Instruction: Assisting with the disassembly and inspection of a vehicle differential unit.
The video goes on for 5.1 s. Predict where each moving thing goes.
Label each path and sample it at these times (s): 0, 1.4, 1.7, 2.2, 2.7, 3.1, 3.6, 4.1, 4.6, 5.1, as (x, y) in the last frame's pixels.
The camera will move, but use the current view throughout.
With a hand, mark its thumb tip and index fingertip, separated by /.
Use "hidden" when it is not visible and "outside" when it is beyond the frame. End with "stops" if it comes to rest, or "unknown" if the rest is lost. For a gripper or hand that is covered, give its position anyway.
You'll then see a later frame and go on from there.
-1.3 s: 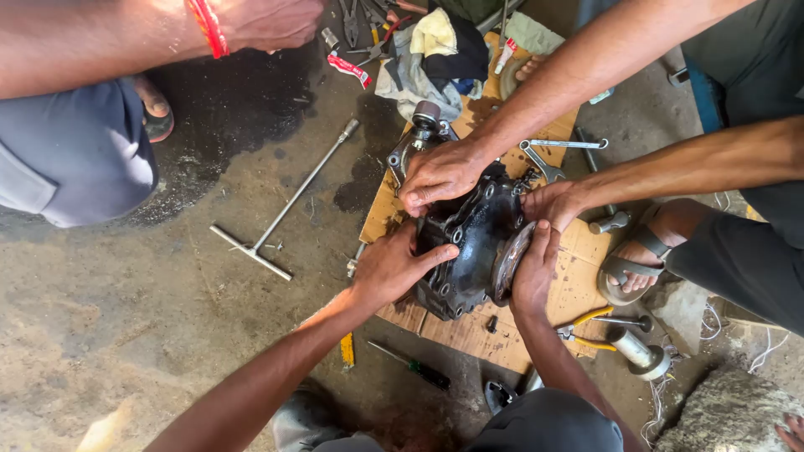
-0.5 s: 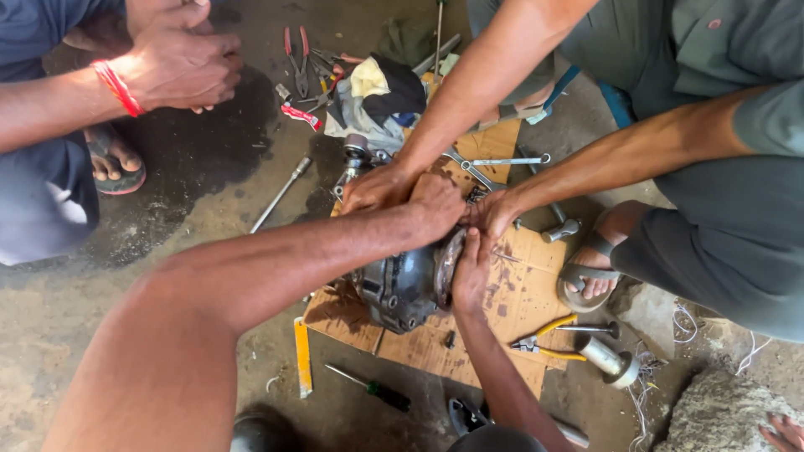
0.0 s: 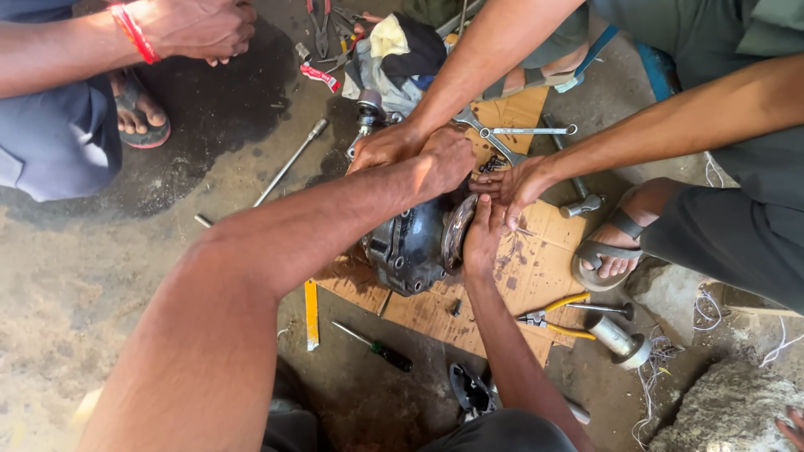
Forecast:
black round differential cover with hub flange: (430, 239) (435, 225) (429, 224) (420, 216) (415, 216) (417, 226) (410, 216) stops
left hand: (452, 175)/(451, 168) (420, 160)/(435, 162) (422, 145)/(430, 144) (417, 135)/(418, 130) (429, 134)/(422, 133) (441, 176)/(415, 158) (413, 155)/(414, 143) (415, 151)/(413, 143) (426, 151)/(422, 142) (434, 145)/(422, 144)
right hand: (488, 195)/(492, 189) (456, 166)/(456, 169) (447, 166)/(447, 170) (442, 161)/(443, 168) (444, 157)/(442, 165) (461, 222)/(467, 222) (448, 213)/(435, 217) stops

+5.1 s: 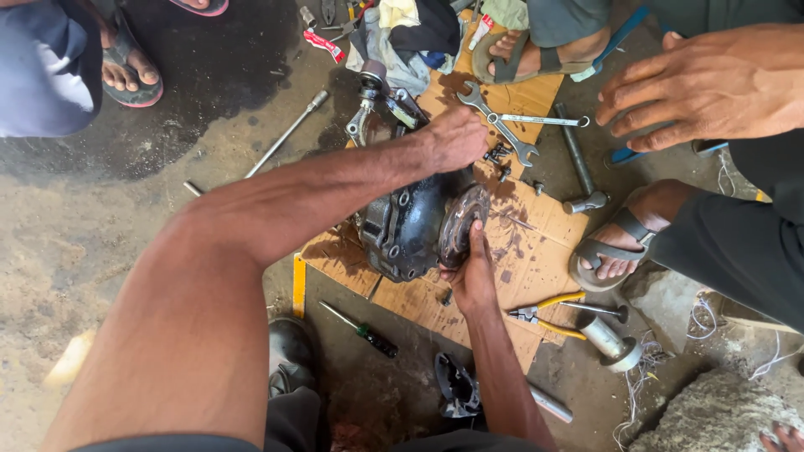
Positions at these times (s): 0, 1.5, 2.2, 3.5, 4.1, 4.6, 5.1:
black round differential cover with hub flange: (435, 221) (456, 227) (465, 237) (487, 247) (488, 242) (501, 244) (546, 251)
steel bevel ring gear: hidden (406, 223) hidden hidden hidden hidden (501, 219)
left hand: (461, 144)/(448, 141) (502, 159)/(478, 154) (481, 191)/(476, 159) (505, 200)/(501, 165) (508, 212)/(461, 163) (518, 231)/(488, 178) (537, 267)/(553, 212)
right hand: (481, 223)/(457, 225) (493, 228)/(466, 236) (501, 237)/(472, 251) (515, 243)/(483, 255) (515, 242)/(485, 255) (510, 249)/(487, 258) (529, 267)/(505, 250)

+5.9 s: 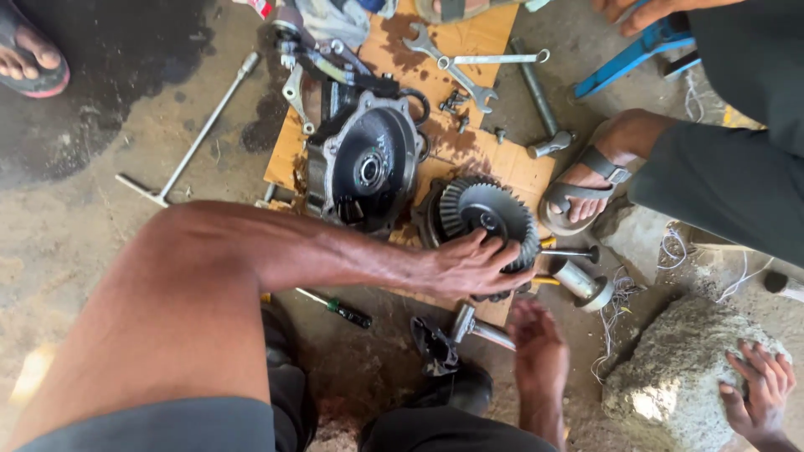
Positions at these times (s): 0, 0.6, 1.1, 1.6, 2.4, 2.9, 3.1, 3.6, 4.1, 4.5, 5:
black round differential cover with hub flange: (470, 241) (494, 268) stops
steel bevel ring gear: (489, 227) (476, 244) (474, 247) (507, 255) (594, 269) (568, 262) (562, 262) (610, 236) (611, 236) (608, 242) (597, 239)
left hand: (482, 277)/(534, 271) (459, 268)/(485, 243) (452, 230)/(456, 187) (495, 229)/(488, 189) (599, 231)/(576, 199) (559, 230)/(542, 192) (549, 229)/(540, 182) (577, 192)/(537, 194) (599, 185)/(569, 176) (602, 197)/(572, 189) (587, 202)/(564, 194)
right hand: (548, 315)/(530, 303) (513, 265)/(527, 261) (499, 256)/(530, 252) (537, 270)/(554, 266) (622, 293)/(613, 278) (608, 289)/(615, 262) (606, 287)/(615, 264) (674, 253)/(655, 239) (669, 253)/(654, 243) (664, 256)/(647, 244) (654, 252)/(639, 242)

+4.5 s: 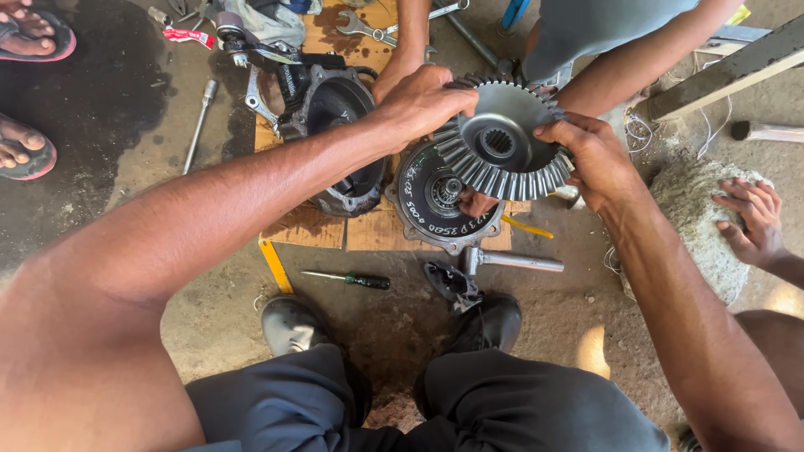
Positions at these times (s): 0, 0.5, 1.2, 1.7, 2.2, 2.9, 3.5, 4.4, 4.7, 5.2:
steel bevel ring gear: (500, 142) (495, 144) (491, 151) (494, 147) (491, 147) (488, 155) (489, 150) stops
left hand: (474, 106)/(454, 112) (468, 116)/(453, 120) (462, 126)/(448, 122) (464, 122)/(454, 124) (463, 123)/(448, 123) (460, 129)/(451, 126) (463, 124)/(446, 118) stops
right hand: (544, 131)/(533, 129) (540, 133)/(530, 132) (534, 140)/(523, 142) (537, 136)/(529, 137) (533, 139)/(527, 139) (527, 149)/(523, 144) (529, 145)/(528, 141) stops

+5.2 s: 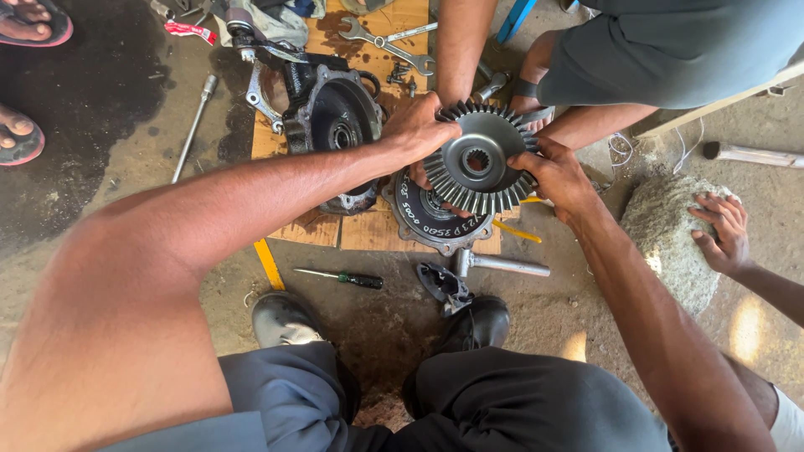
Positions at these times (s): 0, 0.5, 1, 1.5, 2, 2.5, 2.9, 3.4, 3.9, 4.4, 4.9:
steel bevel ring gear: (477, 159) (479, 163) (479, 156) (476, 160) (479, 160) (427, 202) (414, 238) stops
left hand: (456, 134)/(439, 117) (463, 135)/(446, 116) (464, 128)/(446, 115) (464, 131)/(448, 119) (466, 132)/(449, 119) (413, 170)/(389, 150) (400, 218)/(378, 203) (401, 216)/(381, 203) (402, 213)/(381, 202) (403, 211)/(384, 198) (404, 212)/(386, 195)
right hand: (514, 159)/(513, 152) (515, 166)/(520, 169) (516, 160)/(518, 152) (513, 165)/(520, 160) (516, 165)/(524, 161) (465, 199)/(460, 197) (445, 239)/(446, 240) stops

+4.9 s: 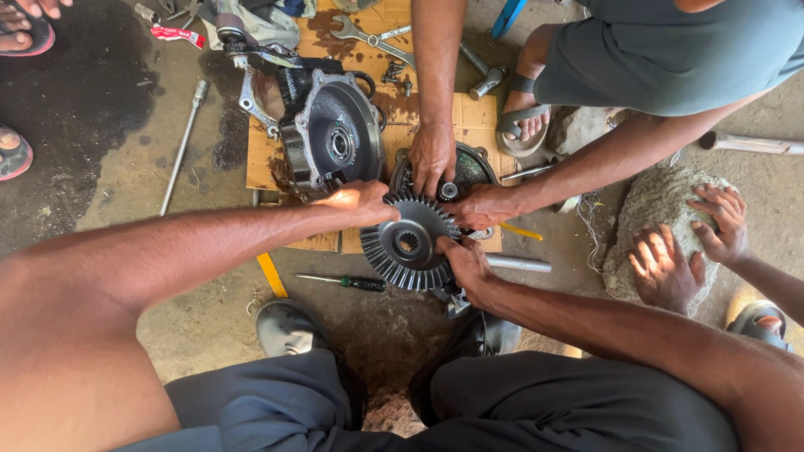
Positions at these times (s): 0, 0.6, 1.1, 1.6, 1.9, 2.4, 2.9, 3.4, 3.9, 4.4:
steel bevel ring gear: (408, 241) (407, 239) (408, 238) (408, 238) (407, 238) (406, 238) (408, 238) (407, 240) (409, 243) (480, 163)
left hand: (398, 219)/(379, 201) (398, 217)/(380, 197) (397, 217)/(379, 199) (399, 214)/(380, 201) (398, 215)/(381, 201) (398, 213)/(380, 201) (399, 213)/(382, 201) (398, 218)/(378, 203) (394, 221)/(372, 213) (457, 143)/(438, 137)
right hand: (440, 246)/(441, 249) (438, 245)/(447, 242) (438, 245)/(452, 241) (439, 242)/(446, 244) (440, 244)/(445, 247) (437, 244)/(444, 245) (438, 244)/(445, 247) (441, 245)/(440, 247) (443, 244)/(465, 232) (513, 163)/(510, 160)

